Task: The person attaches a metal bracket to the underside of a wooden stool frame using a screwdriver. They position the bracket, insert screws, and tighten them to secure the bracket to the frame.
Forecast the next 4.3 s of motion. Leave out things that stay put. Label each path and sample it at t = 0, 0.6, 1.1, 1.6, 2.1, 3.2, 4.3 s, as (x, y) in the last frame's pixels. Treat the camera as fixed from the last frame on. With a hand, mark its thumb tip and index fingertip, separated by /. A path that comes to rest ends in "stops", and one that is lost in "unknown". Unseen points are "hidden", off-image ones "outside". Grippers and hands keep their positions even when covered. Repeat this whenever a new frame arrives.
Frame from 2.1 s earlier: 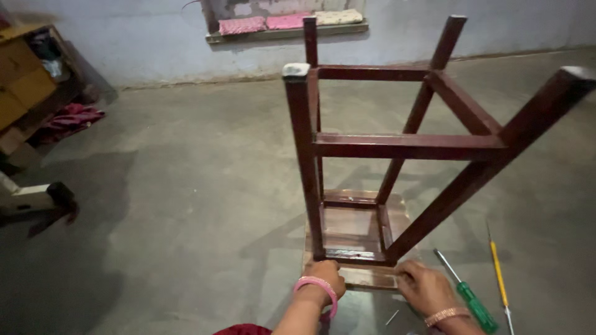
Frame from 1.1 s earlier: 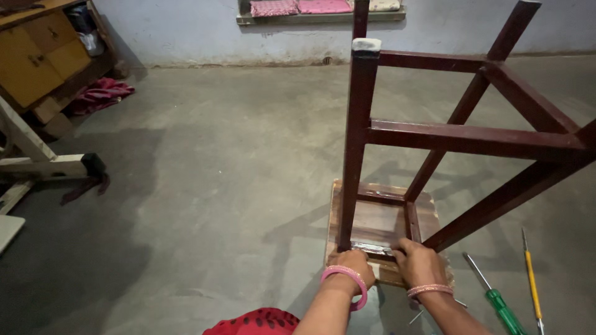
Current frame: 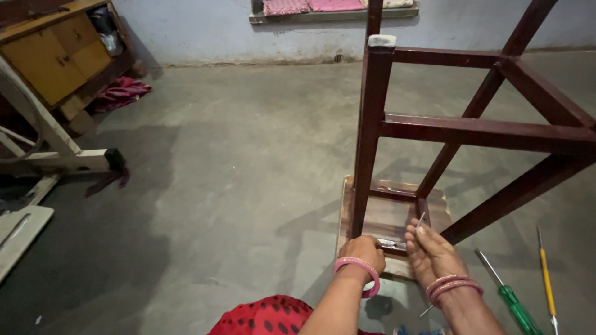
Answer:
maroon metal stool frame: (473, 133) (473, 133) (473, 133) (473, 133) (473, 133) (473, 133) (475, 116)
silver screw: (421, 220) (409, 229) (403, 243) (399, 244) (398, 244) (397, 244) hidden
left hand: (381, 251)/(379, 247) (379, 254)/(379, 249) (357, 252)/(355, 248) (354, 248)/(352, 247) (355, 247)/(354, 246) (364, 226)/(345, 217) (371, 211)/(357, 204)
right hand: (422, 230)/(416, 224) (417, 234)/(417, 224) (411, 244)/(415, 238) (406, 246)/(409, 241) (402, 246)/(406, 242) (404, 251)/(399, 239) (403, 252)/(399, 246)

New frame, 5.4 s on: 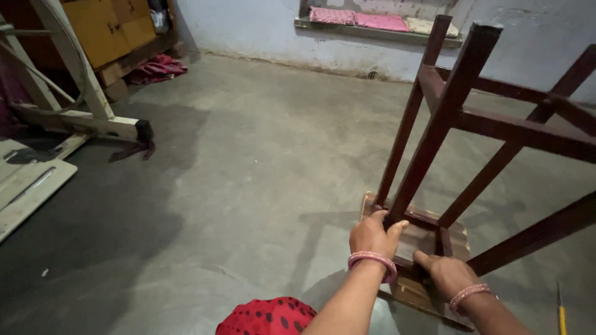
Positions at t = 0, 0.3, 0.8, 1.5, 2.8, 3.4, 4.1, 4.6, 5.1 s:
maroon metal stool frame: (523, 133) (523, 132) (520, 145) (543, 159) (531, 164) (511, 172) (514, 170) (518, 173) (517, 175)
left hand: (406, 222)/(388, 215) (406, 222)/(389, 216) (405, 231)/(386, 218) (359, 260)/(358, 262) (359, 259)/(361, 260) (355, 271)/(357, 263) (362, 274)/(361, 263) (382, 262)/(373, 244) (390, 253)/(376, 240)
right hand: (432, 275)/(422, 263) (429, 274)/(420, 264) (430, 274)/(417, 262) (441, 281)/(421, 265) (432, 278)/(421, 266) (428, 285)/(415, 269) (447, 295)/(429, 271) (445, 292)/(448, 287) (458, 273)/(473, 279)

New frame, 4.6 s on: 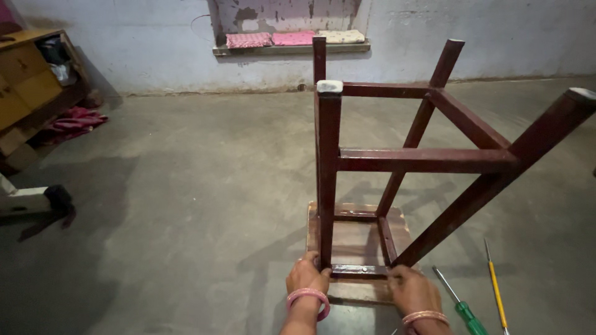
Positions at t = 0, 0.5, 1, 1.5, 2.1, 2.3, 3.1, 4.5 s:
left hand: (329, 271)/(318, 256) (334, 261)/(319, 252) (334, 260)/(320, 253) (340, 284)/(332, 283) (356, 299)/(348, 265) (354, 295)/(347, 265) (309, 251)/(306, 250) (320, 272)/(316, 254)
right hand: (391, 281)/(394, 275) (399, 260)/(413, 260) (398, 261)/(415, 263) (389, 293)/(393, 287) (383, 289)/(374, 268) (383, 289)/(372, 267) (410, 257)/(407, 254) (387, 278)/(396, 266)

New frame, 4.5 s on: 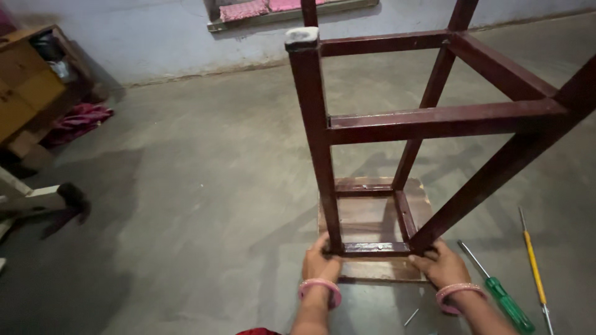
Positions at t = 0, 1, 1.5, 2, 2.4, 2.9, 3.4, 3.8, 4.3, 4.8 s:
green-handled screwdriver: (493, 284) (493, 284) (493, 284) (493, 284) (492, 283) (494, 276) (512, 279) (480, 279) (433, 272) (419, 261)
left hand: (338, 253)/(333, 235) (352, 252)/(332, 235) (387, 260)/(369, 246) (408, 273)/(392, 247) (408, 267)/(392, 246) (398, 262)/(384, 242) (392, 262)/(383, 244) (391, 262)/(387, 252) (400, 249)/(401, 253) (386, 245)/(389, 251)
right hand: (411, 256)/(421, 242) (444, 261)/(446, 241) (512, 288)/(514, 275) (509, 303)/(517, 282) (505, 308)/(499, 288) (506, 290)/(507, 276) (534, 280)/(529, 287) (514, 283)/(494, 279) (464, 281)/(450, 264) (464, 269)/(451, 268)

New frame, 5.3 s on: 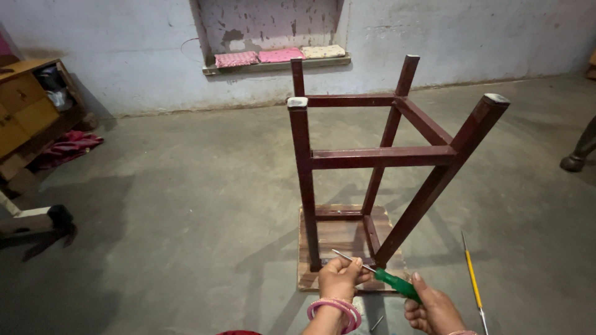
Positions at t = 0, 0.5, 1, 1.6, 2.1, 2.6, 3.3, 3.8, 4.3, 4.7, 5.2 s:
green-handled screwdriver: (381, 274) (384, 267) (390, 270) (386, 269) (381, 260) (366, 243) (356, 237) (360, 238) (357, 239) (360, 235) (356, 239)
left hand: (359, 259)/(360, 263) (354, 263)/(358, 267) (337, 264)/(343, 259) (332, 266)/(338, 260) (333, 264)/(340, 260) (335, 262)/(340, 257) (335, 259)/(340, 256) (342, 252)/(341, 249) (365, 246)/(352, 232) (365, 244)/(354, 234) (363, 248)/(357, 234)
right hand: (417, 277)/(407, 293) (414, 278)/(410, 277) (412, 277)/(415, 272) (405, 282)/(409, 270) (395, 262)/(399, 249) (372, 235)/(378, 216) (360, 222)/(365, 212) (357, 223)/(379, 214) (349, 227)/(374, 219) (361, 234)/(373, 218) (362, 232)/(366, 220)

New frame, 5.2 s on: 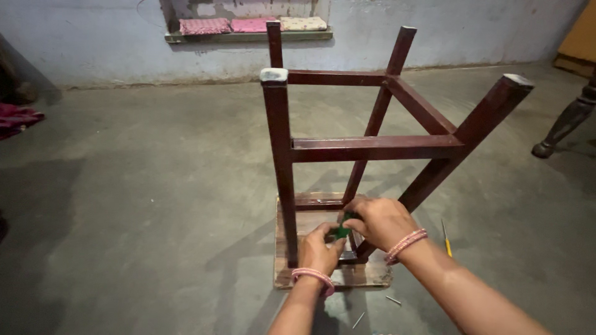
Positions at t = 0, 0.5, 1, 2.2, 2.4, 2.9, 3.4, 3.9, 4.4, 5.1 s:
right hand: (345, 224)/(349, 211) (330, 219)/(350, 208) (347, 227)/(345, 209) (336, 217)/(355, 208) (331, 222)/(353, 213) (345, 227)/(336, 212) (336, 224)/(349, 210) (329, 223)/(347, 212) (348, 229)/(345, 216) (331, 217)/(352, 208)

